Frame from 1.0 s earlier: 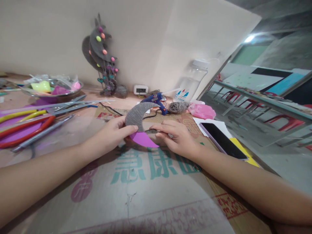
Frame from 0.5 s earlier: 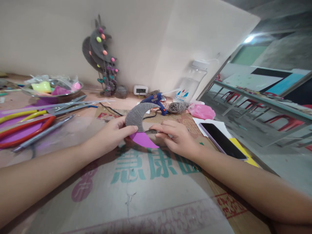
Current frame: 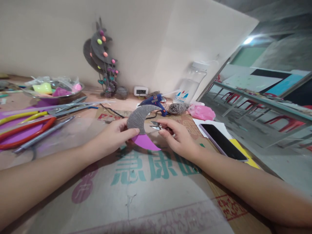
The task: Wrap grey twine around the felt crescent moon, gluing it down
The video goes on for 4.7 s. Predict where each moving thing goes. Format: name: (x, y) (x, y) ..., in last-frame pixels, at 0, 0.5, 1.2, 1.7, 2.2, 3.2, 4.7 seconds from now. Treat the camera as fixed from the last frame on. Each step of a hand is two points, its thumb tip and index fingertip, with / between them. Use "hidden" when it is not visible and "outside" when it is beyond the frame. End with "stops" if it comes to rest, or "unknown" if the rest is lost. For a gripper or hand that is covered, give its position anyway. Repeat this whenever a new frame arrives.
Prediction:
purple felt crescent partly wrapped in grey twine: (138, 125) (143, 130) (142, 129) (141, 129) (139, 128) stops
small metal thread snips: (160, 127) (163, 135) (162, 138) (163, 138) (162, 140) (153, 132) (152, 135)
left hand: (141, 131)/(136, 135) (146, 138)/(143, 143) (147, 135)/(144, 139) (146, 134)/(141, 140) (147, 137)/(143, 137) (143, 129)/(140, 136) (142, 132)/(140, 137)
right hand: (160, 131)/(154, 122) (150, 136)/(149, 139) (148, 139)/(149, 143) (150, 139)/(147, 140) (149, 141)/(149, 143) (160, 132)/(153, 127) (158, 136)/(150, 128)

